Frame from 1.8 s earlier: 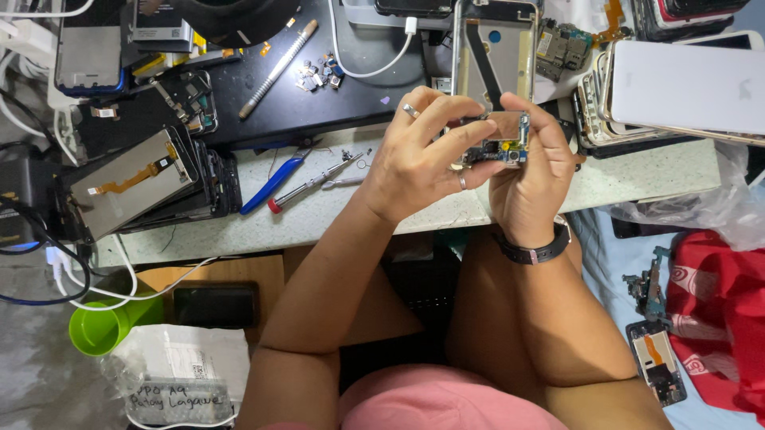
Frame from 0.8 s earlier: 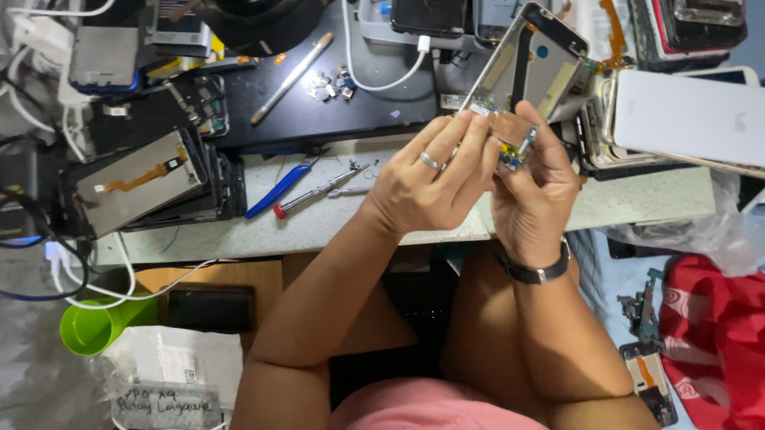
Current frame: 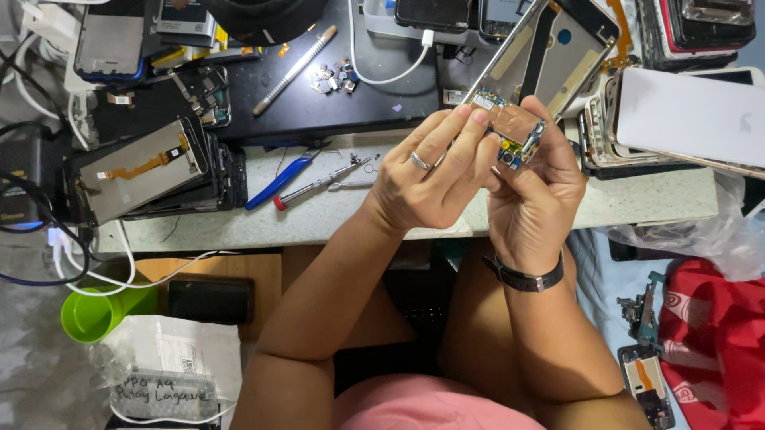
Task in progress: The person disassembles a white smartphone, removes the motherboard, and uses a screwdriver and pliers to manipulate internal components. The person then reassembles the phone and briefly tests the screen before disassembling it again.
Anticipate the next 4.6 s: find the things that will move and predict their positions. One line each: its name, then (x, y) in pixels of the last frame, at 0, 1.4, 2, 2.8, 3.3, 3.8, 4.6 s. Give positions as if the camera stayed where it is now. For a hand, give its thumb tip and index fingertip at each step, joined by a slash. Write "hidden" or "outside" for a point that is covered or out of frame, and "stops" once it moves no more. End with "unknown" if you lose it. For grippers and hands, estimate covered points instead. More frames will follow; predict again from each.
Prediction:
phone frame with black ribbon cable: (540, 66) (518, 35) (504, 34) (493, 27) (490, 38) (498, 25) (499, 27)
motherboard with copper shield: (508, 129) (488, 103) (492, 93) (481, 82) (480, 75) (507, 40) (493, 49)
left hand: (483, 148)/(489, 127) (446, 103)/(450, 76) (444, 98)/(444, 67) (434, 89)/(437, 59) (420, 108)/(415, 71) (285, 203)/(276, 200) (278, 178)/(263, 169)
right hand: (504, 154)/(529, 105) (475, 135)/(515, 91) (512, 92)/(525, 88) (453, 150)/(522, 36) (445, 111)/(485, 24) (465, 74)/(514, 1) (446, 83)/(502, 6)

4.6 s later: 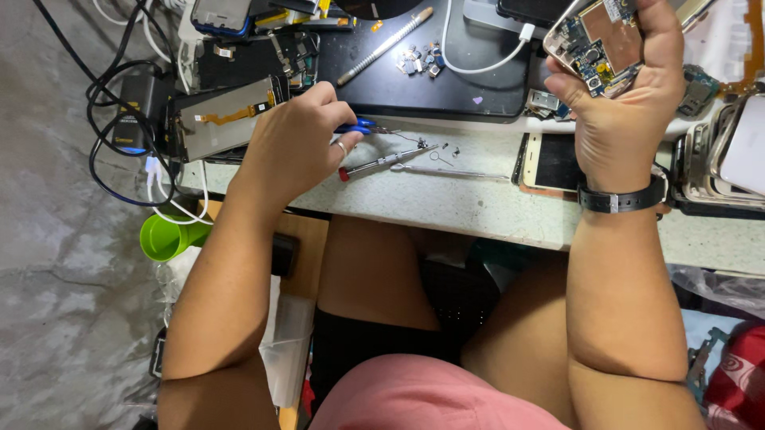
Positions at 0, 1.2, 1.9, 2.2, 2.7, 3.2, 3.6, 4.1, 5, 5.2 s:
phone frame with black ribbon cable: (616, 24) (605, 11) (619, 19) (628, 28) (625, 35) (620, 37) (616, 38) (602, 41) (618, 31) (619, 32)
motherboard with copper shield: (602, 45) (571, 64) (581, 79) (596, 95) (590, 100) (590, 102) (592, 106) (588, 110) (598, 88) (599, 89)
blue-handled cutting pliers: (361, 125) (389, 117) (451, 182) (518, 166) (534, 134) (534, 137) (537, 139) (538, 140) (391, 141) (391, 140)
left hand: (358, 137)/(347, 126) (361, 106)/(379, 125) (461, 226)/(467, 184) (507, 199)/(489, 180) (508, 167)/(501, 146) (502, 171)/(503, 137) (509, 173)/(505, 142) (509, 161)/(491, 158) (388, 162)/(384, 132) (387, 162)/(384, 135)
right hand: (544, 74)/(624, 2) (521, 110)/(580, 30) (696, 90)/(597, 51) (748, 112)/(603, 75) (709, 131)/(586, 77) (726, 129)/(584, 80) (726, 127)/(583, 86) (717, 130)/(575, 90) (748, 90)/(605, 79) (751, 88)/(606, 83)

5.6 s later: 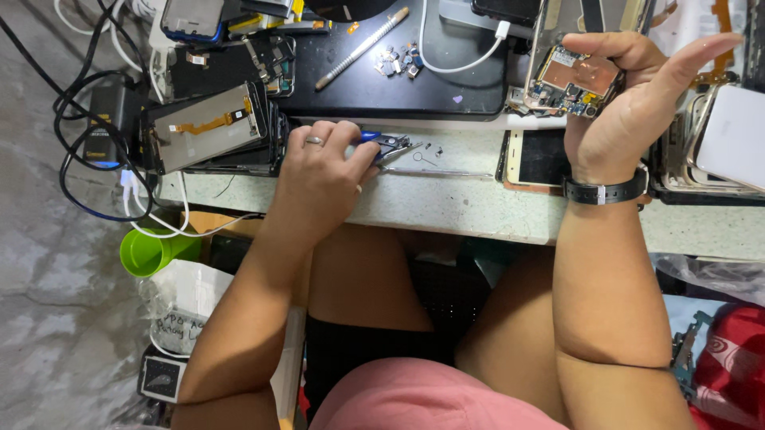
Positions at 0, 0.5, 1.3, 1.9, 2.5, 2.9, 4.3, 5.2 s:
phone frame with black ribbon cable: (589, 26) (589, 15) outside outside (616, 2) (591, 33) (645, 98) (561, 131)
motherboard with copper shield: (575, 81) (569, 80) (573, 83) (523, 38) (517, 72) (504, 111) (465, 171) (443, 174)
left hand: (373, 168)/(374, 146) (418, 138)/(430, 123) (543, 119)/(569, 66) (489, 52)/(503, 44) (481, 25)/(502, 55) (503, 52)/(514, 75) (500, 130)/(503, 128) (468, 130)/(461, 134)
right hand: (719, 75)/(584, 74) (723, 59)/(579, 63) (680, 72)/(571, 19) (755, 68)/(618, 7) (673, 38)/outside (612, 67)/(659, 12) (731, 143)/outside (664, 208)/(660, 180)

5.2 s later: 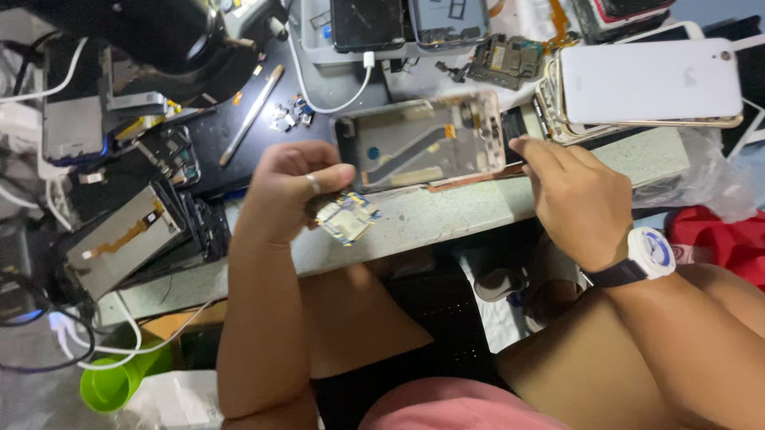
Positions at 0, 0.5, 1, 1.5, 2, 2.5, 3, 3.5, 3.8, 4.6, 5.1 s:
phone frame with black ribbon cable: (421, 142) (462, 147) (473, 144) (443, 152) stops
motherboard with copper shield: (344, 216) (409, 200) (405, 189) (428, 99) (441, 57) (427, 56) (426, 60) (428, 50) (411, 61) (447, 73) (446, 76)
left hand: (347, 172)/(344, 175) (409, 166)/(401, 183) (418, 144)/(405, 152) (413, 45)/(409, 51) (402, 71)/(403, 66) (383, 47)/(391, 41) (390, 44)/(400, 42) (398, 54)/(384, 23) (392, 63)/(382, 20) (410, 79)/(406, 43) (413, 80)/(387, 55)
right hand: (533, 167)/(517, 148) (507, 177)/(510, 158) (502, 177)/(504, 159) (472, 172)/(486, 109) (478, 27)/(471, 8) (465, 45)/(464, 17) (463, 64)/(464, 25) (448, 75)/(457, 51) (435, 108)/(413, 87) (452, 69)/(476, 42) (452, 72)/(472, 45)

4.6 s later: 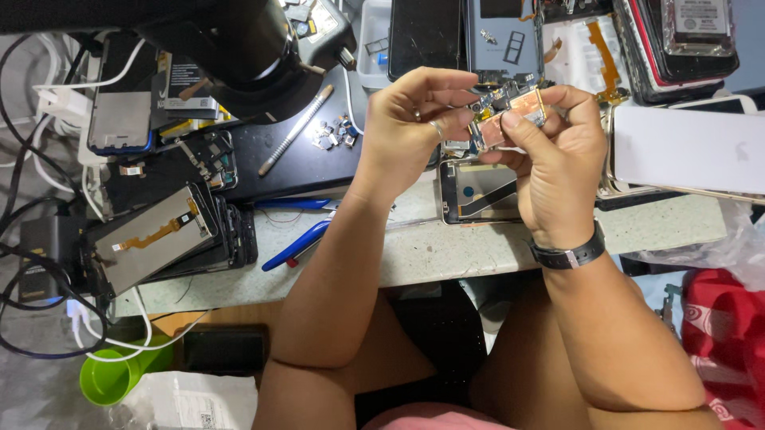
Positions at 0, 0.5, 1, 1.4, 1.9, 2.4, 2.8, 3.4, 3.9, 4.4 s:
motherboard with copper shield: (507, 117) (506, 120) (500, 112) (515, 120) (510, 131) (498, 152) (515, 136) (515, 126) (479, 151) (557, 198)
small dark camera module: hidden hidden hidden hidden hidden (473, 164) (477, 129) (452, 85) (327, 143) hidden
left hand: (469, 116)/(472, 82) (473, 117)/(453, 90) (470, 106)/(466, 83) (470, 114)/(470, 84) (489, 132)/(494, 122) (468, 148)/(463, 163) (465, 108)/(477, 127) (449, 93)/(438, 79) (331, 155)/(321, 149) (353, 221)/(353, 224)
right hand: (512, 114)/(541, 92) (512, 117)/(536, 94) (505, 125)/(535, 130) (526, 138)/(537, 154) (532, 145)/(538, 157) (495, 155)/(522, 126) (520, 136)/(516, 104) (526, 127)/(530, 99) (495, 152)/(503, 122) (557, 191)/(574, 172)

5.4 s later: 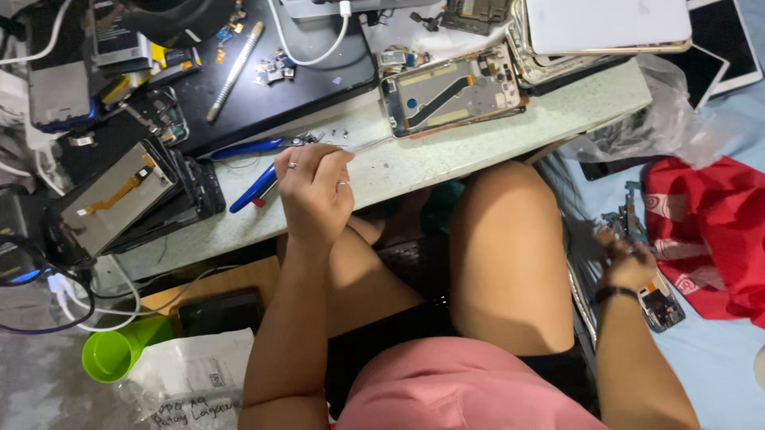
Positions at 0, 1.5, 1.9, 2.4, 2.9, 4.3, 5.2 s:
motherboard with copper shield: (612, 233) (637, 214) (637, 214) (637, 214) (637, 214) hidden hidden
left hand: (342, 165)/(350, 156) (350, 155)/(341, 162) (351, 156)/(344, 165) (352, 158)/(344, 166) (354, 159)/(343, 167) (317, 169)/(322, 153) (328, 167)/(335, 155)
right hand: (623, 233)/(641, 226) (555, 189)/(544, 199) (529, 157)/(511, 170) (524, 201)/(516, 195) (525, 215)/(519, 213) (540, 120)/(541, 110) (498, 110)/(486, 85)

